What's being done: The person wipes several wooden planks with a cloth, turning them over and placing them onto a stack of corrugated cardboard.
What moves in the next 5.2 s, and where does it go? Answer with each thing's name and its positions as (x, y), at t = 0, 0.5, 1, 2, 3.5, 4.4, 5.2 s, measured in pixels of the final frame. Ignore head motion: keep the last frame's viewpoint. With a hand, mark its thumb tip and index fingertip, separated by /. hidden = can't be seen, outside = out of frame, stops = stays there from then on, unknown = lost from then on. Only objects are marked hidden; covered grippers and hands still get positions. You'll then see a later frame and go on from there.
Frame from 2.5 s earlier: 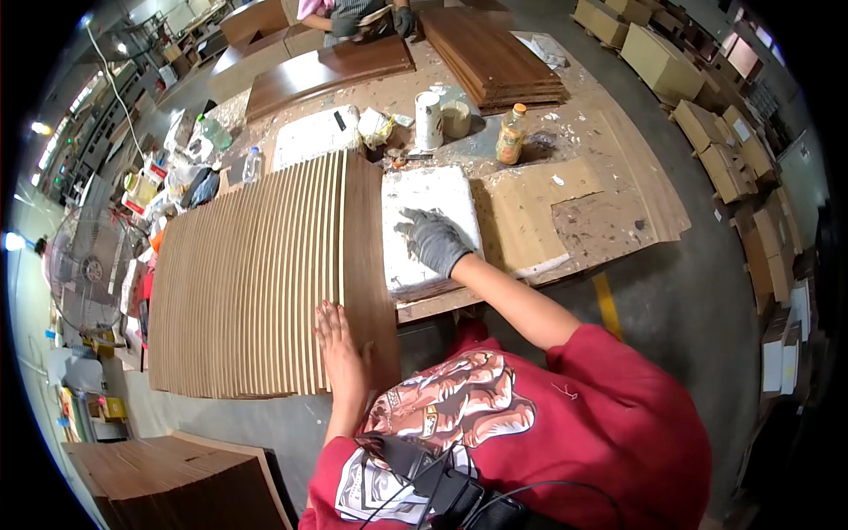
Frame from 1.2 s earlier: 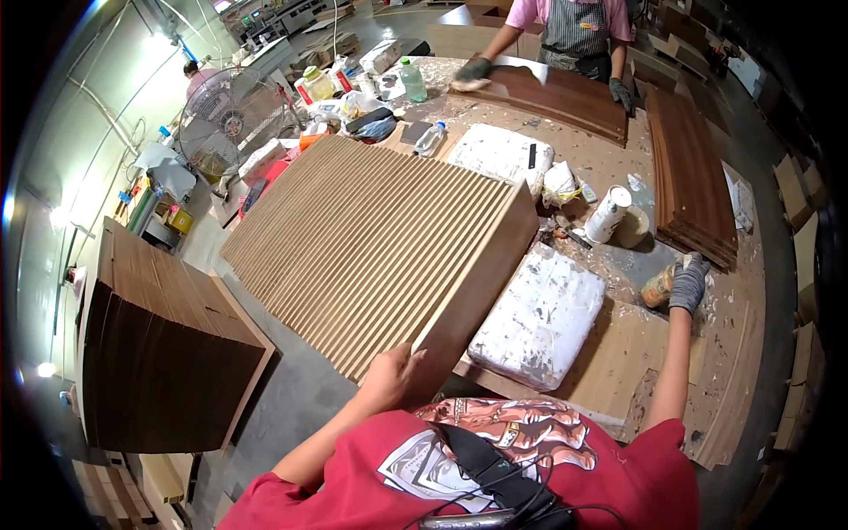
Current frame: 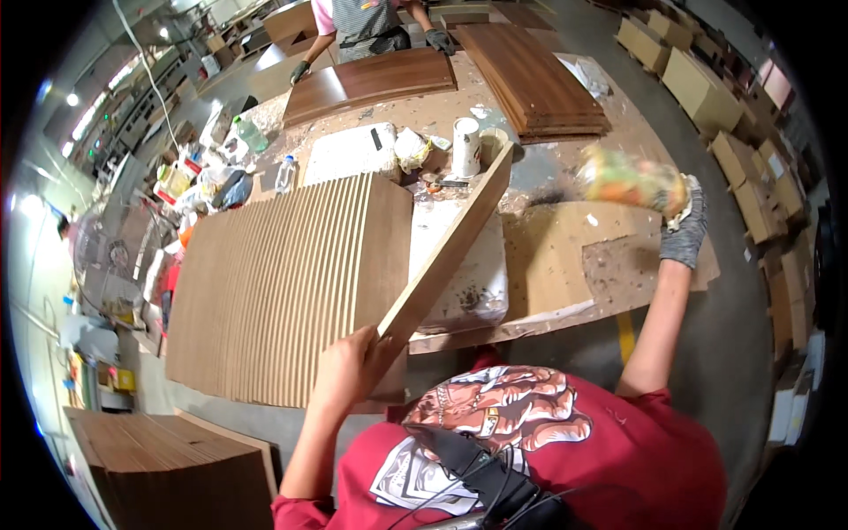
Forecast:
light wood-grain plank: (444, 258) (434, 267) (442, 266) (428, 285) (449, 268) (424, 282) (455, 321)
stained white cloth: (682, 205) (678, 185) (665, 155) (500, 139) (534, 135) (539, 162) (527, 319)
plastic bottle with orange cap: (633, 183) (609, 206) (610, 152) (547, 153) stops
left hand: (385, 344)/(374, 344) (358, 378)/(351, 360) (351, 387)/(348, 367) (320, 373)/(345, 368) (379, 365)/(372, 356) (350, 365)/(341, 358) (409, 411)/(420, 400)
right hand: (692, 184)/(687, 177) (675, 165)/(682, 157) (661, 141)/(661, 135) (498, 136)/(493, 129) (530, 126)/(530, 119) (542, 147)/(533, 142) (536, 323)/(532, 305)

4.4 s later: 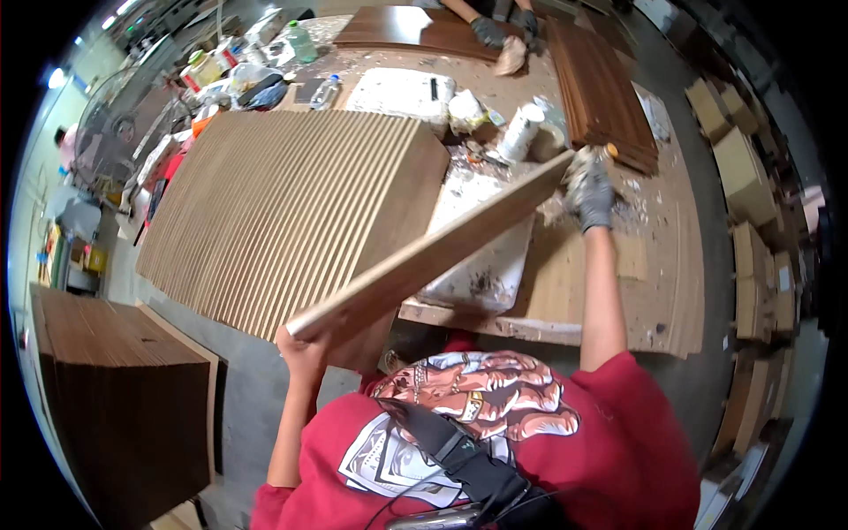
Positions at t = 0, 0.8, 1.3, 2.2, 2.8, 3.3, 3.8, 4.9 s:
light wood-grain plank: (435, 249) (454, 306) (463, 294) (460, 286) (483, 274) (537, 297) (612, 270) (610, 264)
stained white cloth: (580, 172) (524, 326) (492, 318) (551, 229) (495, 343) (557, 361) (642, 300) (645, 275)
left hand: (338, 316)/(330, 305) (384, 379)/(400, 371) (396, 382)/(411, 372) (380, 387)/(406, 379) (420, 388)/(425, 370) (435, 395)/(451, 370) (367, 333)/(332, 314) (360, 308)/(337, 318)
right hand: (589, 159)/(582, 151) (531, 325)/(532, 306) (500, 296)/(498, 290) (549, 209)/(546, 209) (487, 309)/(479, 310) (542, 338)/(532, 338) (632, 273)/(625, 279) (639, 251)/(634, 257)

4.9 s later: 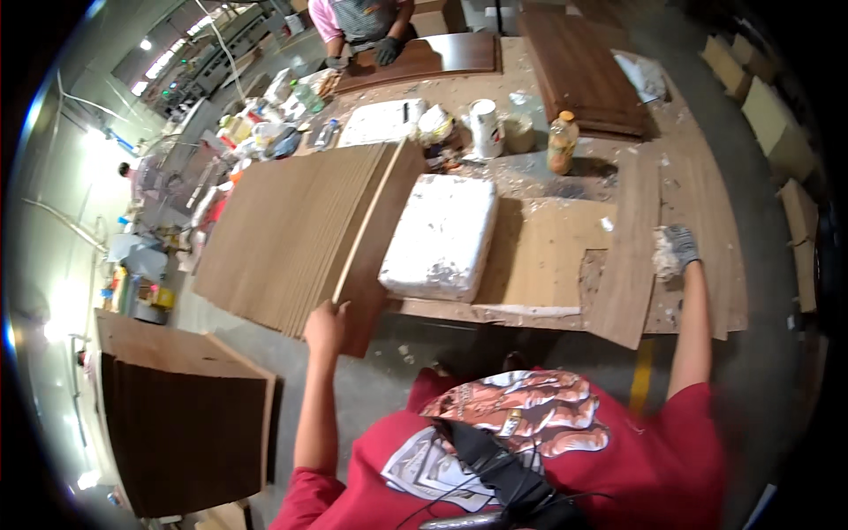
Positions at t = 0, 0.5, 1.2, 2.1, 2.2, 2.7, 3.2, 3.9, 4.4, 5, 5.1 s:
light wood-grain plank: (631, 249) (631, 228) stops
light wood-grain plank: (375, 241) (377, 250) (443, 266) (441, 263) (437, 266) (433, 276) (439, 285) (450, 275) (455, 265) stops
stained white cloth: (665, 253) (572, 258) (404, 256) (386, 281) (396, 259) (482, 148) (432, 169) stops
small white pad: hidden hidden hidden hidden hidden hidden hidden (449, 161) (450, 202) (419, 228) (413, 235)
left hand: (348, 303)/(333, 314) (340, 304)/(336, 321) (374, 282)/(388, 296) (363, 322)/(363, 314) (362, 328)/(360, 317) (350, 331)/(363, 326) (349, 315)/(359, 313) (363, 308)/(366, 304) (372, 303)/(369, 296) (378, 296)/(375, 288) (378, 296)/(376, 288)
right hand: (659, 229)/(656, 237) (595, 242)/(592, 235) (423, 267)/(421, 249) (404, 297)/(388, 282) (420, 273)/(403, 255) (490, 148)/(488, 138) (450, 157)/(460, 145) (455, 156)/(454, 155) (450, 216)/(442, 190) (429, 233)/(419, 226) (424, 240)/(412, 234)

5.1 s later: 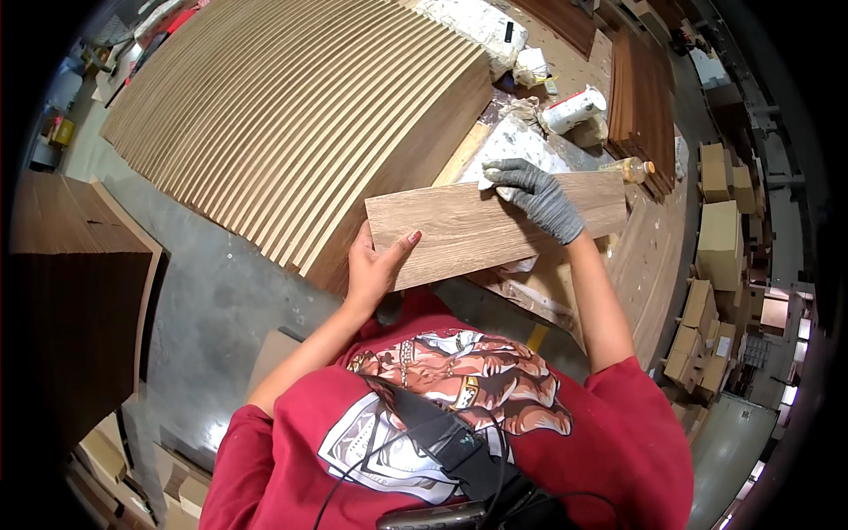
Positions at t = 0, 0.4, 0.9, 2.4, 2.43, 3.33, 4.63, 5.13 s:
stained white cloth: (523, 113) (523, 113) (523, 113) (523, 113) (523, 113) (438, 188) (566, 188) (600, 168)
small white pad: (489, 180) (389, 197) (401, 197) hidden hidden hidden hidden hidden
left hand: (413, 236)/(400, 217) (413, 235)/(399, 214) (405, 238)/(393, 219) (376, 259)/(360, 243) (377, 258)/(362, 244) (375, 248)/(364, 229) (376, 224)/(382, 216) (378, 233)/(374, 218)
right hand: (500, 194)/(488, 178) (410, 205)/(394, 194) (421, 207)/(405, 196) (521, 93)/(524, 91) (515, 93)/(519, 91) (449, 193)/(441, 179) (563, 181)/(569, 173) (601, 160)/(602, 156)

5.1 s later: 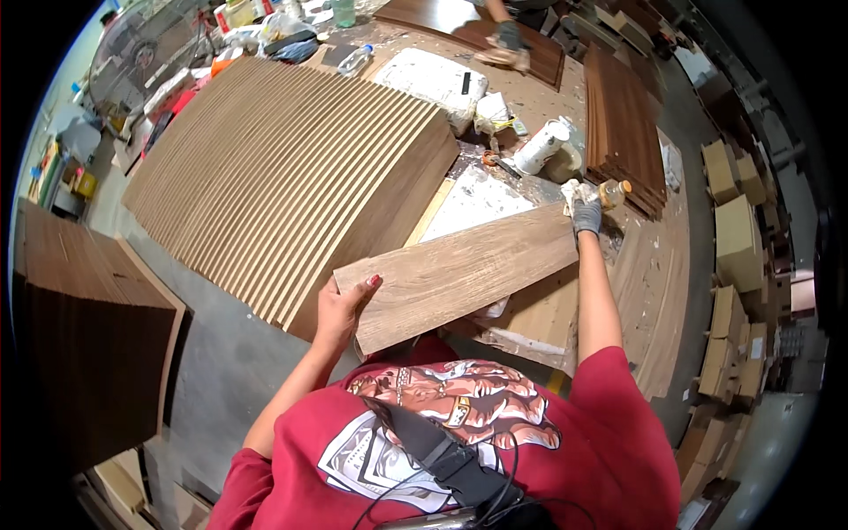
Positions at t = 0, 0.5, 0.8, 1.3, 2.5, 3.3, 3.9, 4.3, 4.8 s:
light wood-grain plank: (470, 269) (465, 243) (459, 252) (483, 273) (477, 258) (464, 251) stops
stained white cloth: (575, 196) (614, 197) (612, 202) (473, 298) (616, 184) (646, 247) (690, 266) (661, 258) (617, 175)
plastic bottle with orange cap: (608, 195) (608, 195) (608, 195) (608, 195) (595, 201) (641, 196) (669, 213) (666, 202) (595, 191)
left hand: (367, 281)/(364, 270) (335, 276)/(336, 258) (337, 298)/(339, 279) (358, 327)/(365, 311) (328, 316)/(339, 293) (292, 300)/(301, 283) (288, 298)/(293, 284) (296, 302)/(304, 289) (302, 306)/(313, 292)
right hand: (575, 189)/(576, 185) (625, 195)/(621, 184) (612, 210)/(620, 205) (502, 289)/(489, 274) (612, 177)/(620, 170) (670, 230)/(666, 228) (723, 222)/(727, 217) (693, 235)/(695, 231) (613, 174)/(614, 166)

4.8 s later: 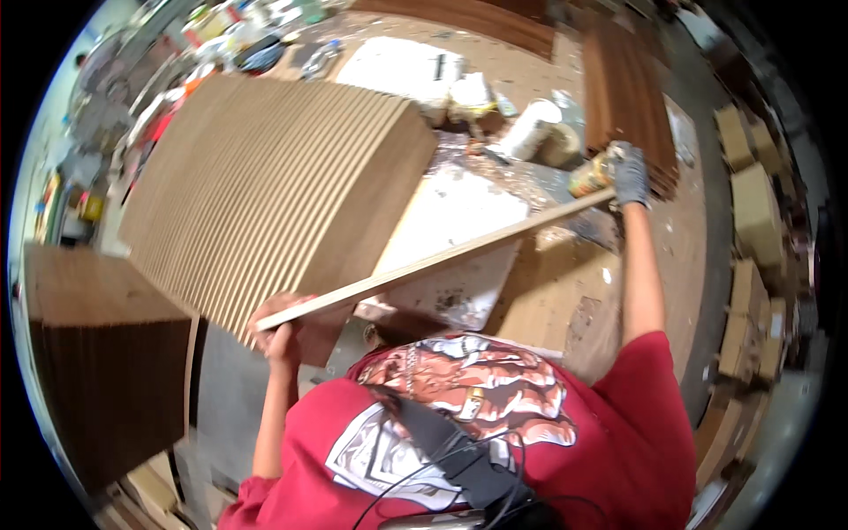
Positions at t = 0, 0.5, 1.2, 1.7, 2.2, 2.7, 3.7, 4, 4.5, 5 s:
light wood-grain plank: (450, 260) (450, 250) (447, 244) (456, 247) (459, 238) (452, 237) (465, 240) (458, 239) (470, 238) (476, 221)
stained white cloth: (617, 156) (517, 213) (488, 204) (577, 177) (513, 203) (577, 167) (531, 182) (488, 196) (574, 166) (609, 144)
left hand: (286, 322)/(295, 308) (340, 304)/(342, 288) (340, 291)/(340, 277) (338, 295)/(338, 283) (335, 299)/(333, 289) (320, 303)/(324, 289) (394, 274)/(381, 270) (392, 271)/(378, 269) (401, 278)/(385, 276) (390, 277)/(375, 277)
right hand: (613, 156)/(613, 146) (516, 215)/(510, 199) (483, 220)/(477, 196) (570, 170)/(571, 157) (504, 212)/(508, 185) (579, 163)/(574, 153) (525, 193)/(528, 166) (480, 216)/(483, 187) (579, 165)/(574, 151) (614, 139)/(617, 133)

